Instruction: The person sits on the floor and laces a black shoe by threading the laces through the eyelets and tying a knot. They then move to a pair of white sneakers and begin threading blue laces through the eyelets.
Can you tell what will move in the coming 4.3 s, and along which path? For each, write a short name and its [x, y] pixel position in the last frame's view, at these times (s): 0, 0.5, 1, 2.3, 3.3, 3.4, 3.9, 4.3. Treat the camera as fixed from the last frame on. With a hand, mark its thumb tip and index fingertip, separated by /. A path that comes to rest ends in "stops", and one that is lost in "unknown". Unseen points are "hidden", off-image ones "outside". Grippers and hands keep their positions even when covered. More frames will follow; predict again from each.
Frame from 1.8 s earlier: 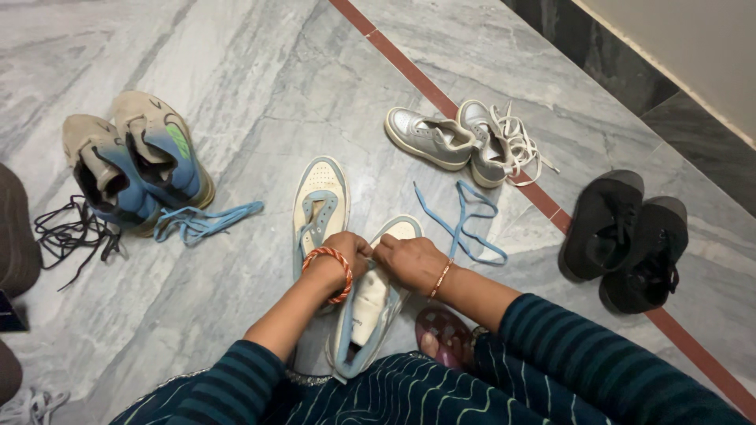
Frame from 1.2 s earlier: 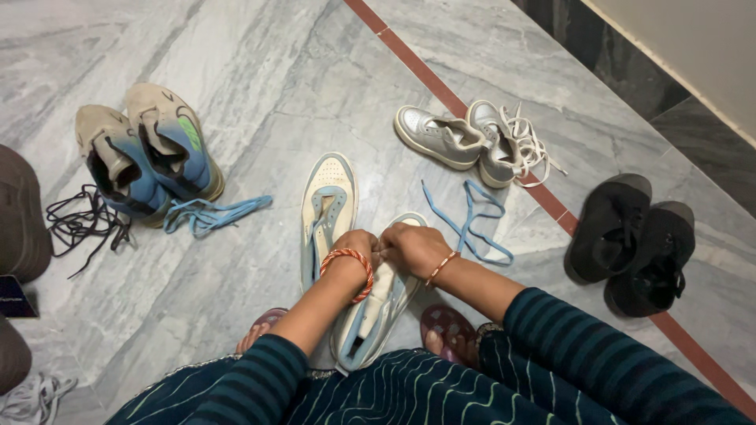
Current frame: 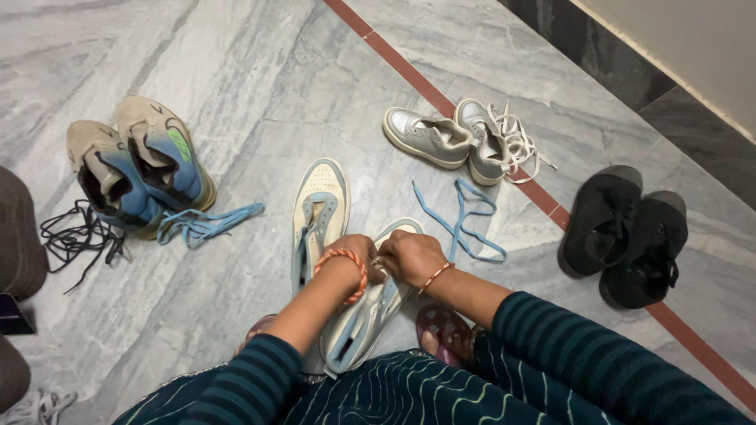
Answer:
left hand: [380, 280]/[369, 264] [377, 262]/[373, 261] [373, 264]/[370, 258] [373, 262]/[371, 257] stops

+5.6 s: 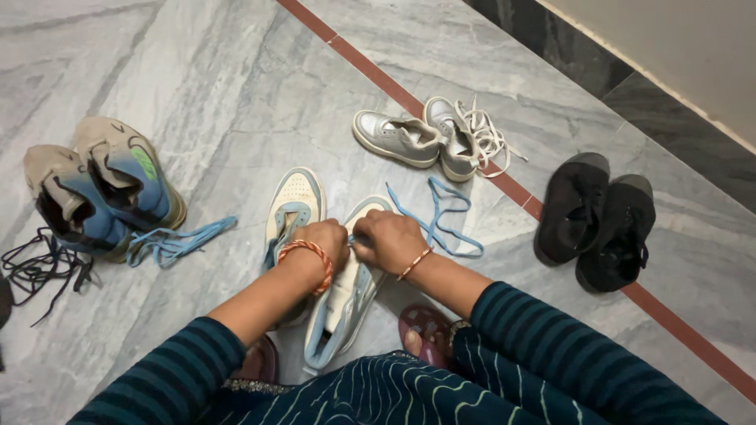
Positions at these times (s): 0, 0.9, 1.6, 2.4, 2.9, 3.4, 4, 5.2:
white sneaker with light blue trim: [348, 287] [349, 282] [351, 274] [362, 272] [361, 272] stops
left hand: [342, 245]/[338, 240] [361, 238]/[345, 238] [351, 258]/[358, 248] [365, 256]/[370, 252] [369, 257]/[371, 248] [369, 259]/[371, 249] [370, 258]/[371, 249] [370, 252]/[368, 251]
right hand: [357, 248]/[361, 236] [366, 224]/[362, 221] [397, 246]/[397, 242] [386, 247]/[389, 242] [386, 250]/[386, 245] [386, 252]/[384, 247] [385, 251]/[384, 244] [381, 248]/[383, 244]

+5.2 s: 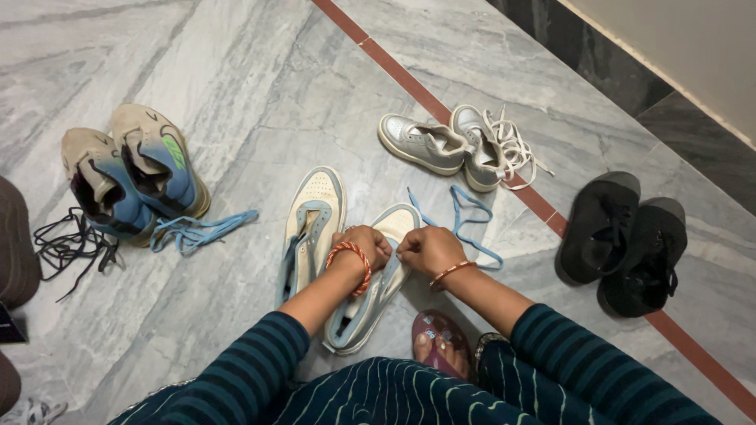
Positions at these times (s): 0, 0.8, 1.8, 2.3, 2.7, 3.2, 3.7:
white sneaker with light blue trim: [373, 280] [375, 280] [372, 289] [387, 286] stops
right hand: [402, 257]/[403, 253] [378, 268]/[403, 264] [385, 269]/[409, 268] [411, 267]/[416, 263] [410, 259]/[411, 262] [410, 264]/[409, 266] [405, 264]/[401, 257]

